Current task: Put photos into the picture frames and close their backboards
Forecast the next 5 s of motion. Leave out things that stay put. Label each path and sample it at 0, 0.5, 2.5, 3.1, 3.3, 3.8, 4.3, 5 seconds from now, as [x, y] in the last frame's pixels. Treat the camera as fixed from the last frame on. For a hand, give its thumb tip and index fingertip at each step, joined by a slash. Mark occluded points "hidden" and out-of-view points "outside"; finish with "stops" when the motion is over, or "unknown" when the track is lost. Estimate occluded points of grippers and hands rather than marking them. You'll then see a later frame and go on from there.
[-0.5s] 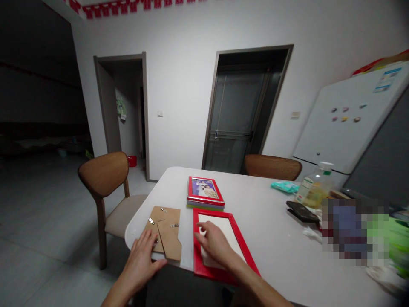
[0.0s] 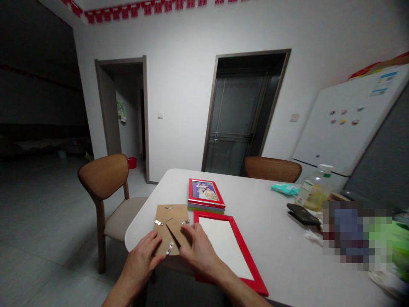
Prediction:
red picture frame: [225, 249] [225, 249] [220, 246] [219, 248] [218, 248] [216, 251] [214, 229] [218, 249]
brown backboard with stand: [171, 229] [223, 247] [219, 243] [216, 246] [216, 246] [217, 249] [218, 224] hidden
left hand: [160, 255]/[163, 240] [215, 272]/[216, 261] [210, 284]/[210, 253] [209, 287]/[209, 260] [212, 289]/[210, 258] [218, 306]/[217, 265] [217, 254]/[216, 232] [192, 272]/[186, 251]
right hand: [185, 249]/[181, 228] [243, 267]/[233, 250] [205, 234]/[203, 239] [207, 218]/[209, 222] [209, 218]/[209, 213] [224, 223]/[223, 221] [227, 233]/[221, 229] [234, 243]/[232, 234]

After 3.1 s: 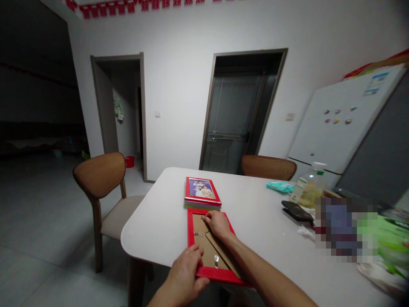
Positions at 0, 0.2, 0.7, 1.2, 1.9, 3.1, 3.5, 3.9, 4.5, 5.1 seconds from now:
red picture frame: [214, 244] [213, 244] [212, 247] [210, 225] [213, 245] [264, 240] stops
photo of couple in red dress and dark suit: hidden hidden hidden hidden [212, 241] [264, 238] stops
brown backboard with stand: [212, 242] [211, 242] [212, 245] [210, 219] hidden hidden hidden hidden hidden hidden
red picture frame: [202, 190] [202, 190] [202, 190] [202, 190] [202, 190] [202, 190] [202, 190] [201, 196] [206, 228] [207, 249]
brown backboard with stand: hidden hidden hidden hidden hidden hidden hidden hidden [206, 222] [205, 245]
left hand: [204, 282]/[205, 256] [207, 285]/[205, 254] [213, 300]/[212, 261] [212, 249]/[212, 229] [187, 268]/[182, 248] [259, 272]/[249, 246] [202, 224]/[194, 214] [194, 212]/[192, 214] [215, 250]/[217, 228] [234, 291]/[241, 274]
right hand: [204, 215]/[205, 220] [205, 215]/[206, 211] [220, 220]/[219, 218] [223, 229]/[217, 225] [229, 239]/[228, 231] [286, 244]/[281, 239] [212, 209]/[210, 199] [202, 211]/[200, 208] [231, 222]/[222, 209] [227, 249]/[225, 235]

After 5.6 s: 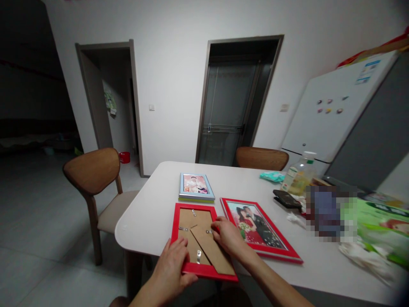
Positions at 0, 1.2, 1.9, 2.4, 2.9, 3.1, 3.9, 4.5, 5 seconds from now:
red picture frame: [201, 240] [199, 236] [200, 237] [201, 237] [203, 239] [201, 237] [204, 230] [204, 236] [205, 237]
purple wedding photo: hidden hidden hidden hidden [200, 232] [200, 232] [200, 223] [171, 227] [174, 230]
brown backboard with stand: [199, 236] [196, 233] [195, 235] [197, 230] [169, 223] [154, 225] [142, 230] stops
left hand: [194, 281]/[191, 260] [194, 278]/[191, 256] [194, 281]/[190, 258] [194, 272]/[189, 235] [156, 223]/[154, 214] [146, 223]/[145, 215] [227, 256]/[215, 222] [152, 236]/[149, 221] [160, 251]/[164, 233]
right hand: [215, 231]/[211, 231] [182, 223]/[181, 226] [195, 218]/[195, 210] [204, 234]/[199, 221] [199, 222]/[198, 213] [215, 227]/[214, 216] [218, 213]/[220, 201] [222, 227]/[219, 217] [215, 226]/[213, 219]

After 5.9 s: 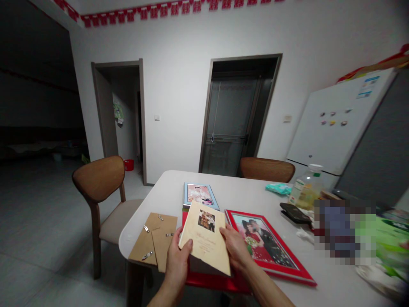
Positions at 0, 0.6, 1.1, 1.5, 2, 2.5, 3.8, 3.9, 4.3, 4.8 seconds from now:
red picture frame: [213, 256] [213, 256] [213, 256] [213, 256] [213, 256] [213, 256] [208, 246] stops
purple wedding photo: [206, 237] [209, 243] [208, 246] [209, 245] [209, 245] hidden hidden hidden hidden hidden
brown backboard with stand: [154, 240] [154, 240] [154, 237] [153, 235] [198, 244] [207, 243] [206, 243] [205, 243] [205, 243] [201, 246]
left hand: [190, 238]/[185, 226] [198, 275]/[199, 255] [168, 273]/[172, 244] [141, 264]/[146, 242] [198, 272]/[196, 249] [204, 272]/[203, 260] [208, 287]/[203, 260] [208, 289]/[202, 256] [205, 289]/[202, 256] [205, 291]/[201, 261]
right hand: [217, 228]/[212, 219] [218, 230]/[210, 225] [211, 231]/[211, 227] [157, 266]/[159, 246] [224, 264]/[212, 246] [221, 264]/[215, 253] [215, 273]/[208, 275] [216, 277]/[209, 279] [202, 245]/[195, 243] [199, 233]/[194, 233]

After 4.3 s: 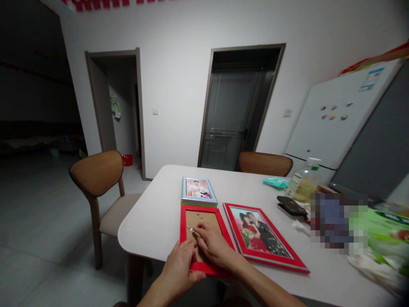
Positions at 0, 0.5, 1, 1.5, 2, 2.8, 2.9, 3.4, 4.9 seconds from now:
red picture frame: [206, 240] [206, 241] [206, 239] [204, 236] [227, 219] [263, 232] stops
purple wedding photo: hidden hidden hidden hidden [228, 215] [262, 229] stops
light blue picture frame: [199, 190] [199, 190] [199, 190] [199, 190] [199, 190] [199, 190] [199, 190] [197, 195] [201, 241]
left hand: [203, 279]/[201, 248] [203, 281]/[200, 252] [202, 280]/[198, 246] [202, 270]/[208, 248] [217, 220]/[205, 205] [223, 243]/[215, 225] [210, 236]/[203, 220] [190, 215]/[187, 214] [202, 281]/[207, 257]
right hand: [200, 237]/[193, 236] [197, 226]/[193, 226] [198, 208]/[200, 206] [225, 211]/[222, 210] [241, 221]/[237, 214] [244, 213]/[241, 208] [222, 211]/[219, 204] [199, 213]/[197, 209] [221, 243]/[217, 239]

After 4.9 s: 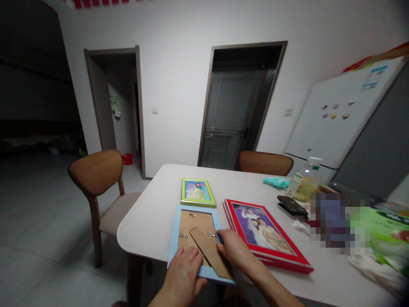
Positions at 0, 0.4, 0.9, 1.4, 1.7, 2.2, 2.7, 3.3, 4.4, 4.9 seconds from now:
pink wedding photo: hidden hidden hidden hidden hidden hidden hidden [202, 235] [176, 217] [170, 232]
brown backboard with rounded stand: [199, 238] [198, 238] [196, 234] [196, 234] [196, 234] [196, 238] [196, 233] [168, 228] [142, 228] [142, 228]
left hand: [201, 281]/[206, 257] [193, 279]/[196, 262] [191, 276]/[192, 255] [189, 275]/[191, 252] [190, 277]/[191, 252] [190, 277]/[191, 250] [191, 271]/[191, 247] [155, 225]/[155, 217] [173, 224]/[171, 209] [156, 245]/[153, 232]
right hand: [220, 242]/[216, 239] [214, 230]/[213, 233] [197, 258]/[194, 257] [183, 234]/[181, 234] [182, 231]/[181, 231] [192, 215]/[190, 215] [203, 240]/[198, 228] [212, 232]/[212, 220] [218, 225]/[217, 211] [218, 234]/[218, 232]

